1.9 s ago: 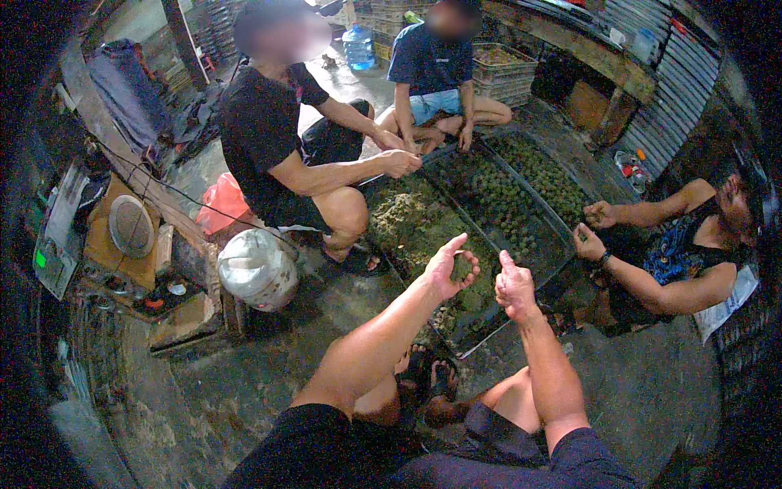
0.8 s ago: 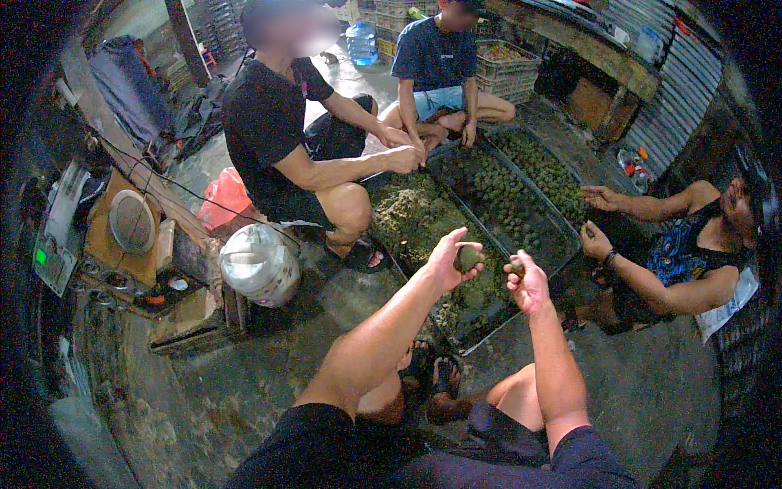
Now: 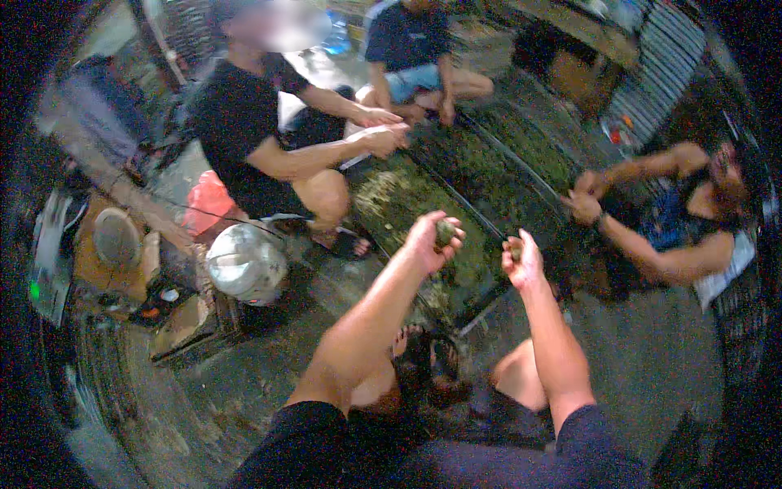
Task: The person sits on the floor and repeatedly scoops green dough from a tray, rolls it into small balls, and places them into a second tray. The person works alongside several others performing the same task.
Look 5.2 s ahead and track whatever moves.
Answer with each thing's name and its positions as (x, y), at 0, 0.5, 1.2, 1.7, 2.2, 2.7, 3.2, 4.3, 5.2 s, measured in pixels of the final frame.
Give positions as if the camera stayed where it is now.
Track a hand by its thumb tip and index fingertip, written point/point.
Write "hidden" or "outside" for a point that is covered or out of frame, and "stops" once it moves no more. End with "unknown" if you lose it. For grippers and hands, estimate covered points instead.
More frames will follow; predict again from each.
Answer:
green dough lump: (444, 233) (442, 238) hidden hidden (468, 244) (450, 246) (458, 239) hidden (459, 255)
small green dough ball: (514, 248) (489, 258) (468, 244) (478, 246) (485, 236) (500, 240) (514, 243) (482, 247) (487, 247)
left hand: (442, 212)/(455, 222) (442, 202)/(453, 225) (461, 233)/(458, 233) (473, 235)/(472, 235) (468, 226)/(471, 230) (456, 212)/(453, 234) (453, 214)/(469, 230) (476, 234)/(476, 234) (472, 237)/(474, 236)
right hand: (523, 229)/(513, 239) (489, 243)/(488, 251) (453, 250)/(464, 228) (470, 252)/(472, 233) (486, 239)/(483, 228) (521, 216)/(520, 246) (521, 224)/(507, 230) (473, 249)/(476, 230) (502, 229)/(505, 254)

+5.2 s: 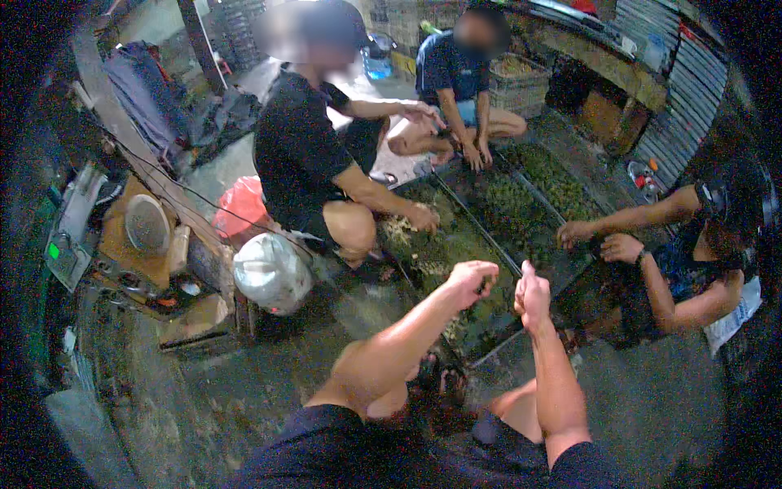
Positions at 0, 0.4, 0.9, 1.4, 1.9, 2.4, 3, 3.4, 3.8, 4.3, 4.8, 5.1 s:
green dough lump: (483, 285) (485, 285) (486, 279) (482, 278) (478, 276) (484, 262) (472, 268) (480, 279) (480, 269) (470, 269) (467, 285) (468, 284)
small green dough ball: (510, 280) (512, 281) (531, 284) hidden hidden hidden hidden hidden (493, 277) (518, 280) (507, 283) (499, 286)
left hand: (497, 269)/(498, 268) (503, 270)/(497, 270) (500, 260)/(503, 262) (495, 237)/(493, 260) (492, 243)/(497, 263) (479, 243)/(488, 247) (469, 231)/(479, 254) (483, 265)/(485, 263) (490, 269)/(491, 265) (471, 238)/(477, 255) (481, 245)/(469, 275) (495, 273)/(493, 280)
right hand: (526, 264)/(526, 288) (505, 281)/(505, 272) (534, 266)/(530, 269) (541, 255)/(537, 285) (533, 263)/(540, 286) (533, 262)/(524, 267) (494, 287)/(497, 295) (512, 271)/(517, 257) (488, 278)/(494, 260) (525, 266)/(515, 266) (537, 256)/(527, 291) (488, 287)/(496, 278)

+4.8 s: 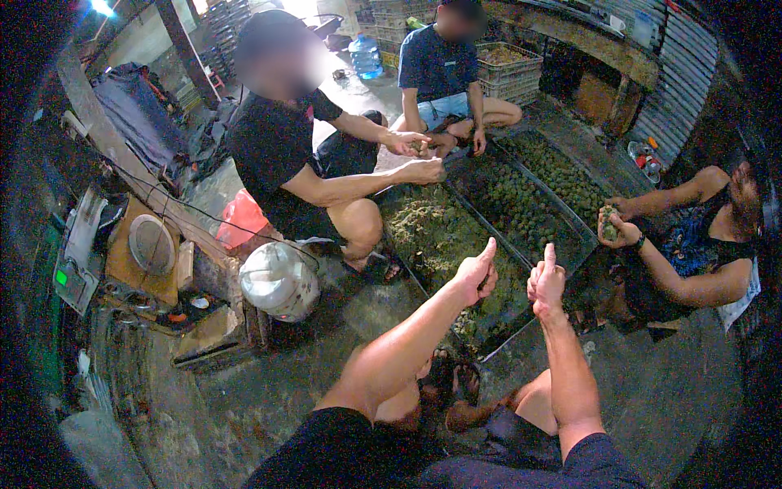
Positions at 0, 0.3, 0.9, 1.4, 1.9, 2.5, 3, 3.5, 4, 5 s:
green dough lump: (484, 281) (485, 280) (487, 276) (488, 274) (490, 271) (487, 270) (484, 269) (490, 264) (480, 270) (494, 287)
small green dough ball: (523, 275) (516, 278) (508, 274) (526, 276) (536, 276) hidden hidden (541, 277) hidden hidden
left hand: (494, 239)/(486, 270) (511, 266)/(509, 273) (498, 265)/(498, 263) (499, 250)/(499, 257) (487, 240)/(496, 256) (484, 231)/(491, 255) (483, 233)/(491, 255) (483, 238)/(496, 257) (482, 239)/(486, 255) (499, 251)/(507, 274)
right hand: (551, 245)/(545, 281) (505, 281)/(513, 271) (502, 273)/(504, 263) (530, 255)/(524, 266) (542, 254)/(533, 270) (543, 250)/(540, 275) (546, 250)/(549, 279) (546, 253)/(538, 268) (498, 290)/(508, 299) (357, 86)/(389, 73)

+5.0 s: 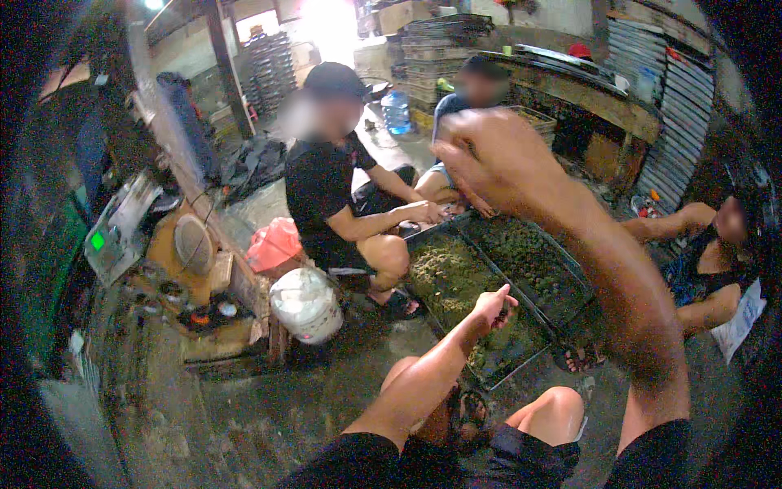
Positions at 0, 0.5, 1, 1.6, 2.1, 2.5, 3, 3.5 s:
green dough lump: (502, 314) (466, 307) (495, 297) hidden hidden hidden hidden (501, 308)
small green dough ball: hidden (559, 296) hidden hidden (522, 303) (521, 304) (519, 305) (526, 304)
left hand: (508, 284)/(513, 304) (466, 283)/(476, 299) (499, 285)/(504, 285) (504, 289)/(510, 292) (516, 296)/(516, 297) (513, 302)/(512, 300) (511, 298)/(511, 299) (504, 296)/(508, 296)
right hand: (439, 154)/(452, 147) (561, 276)/(557, 281) (541, 290)/(544, 310) (540, 293)/(538, 287) (515, 308)/(517, 294) (514, 308)/(514, 297) (514, 310)/(515, 298) (536, 297)/(526, 294)

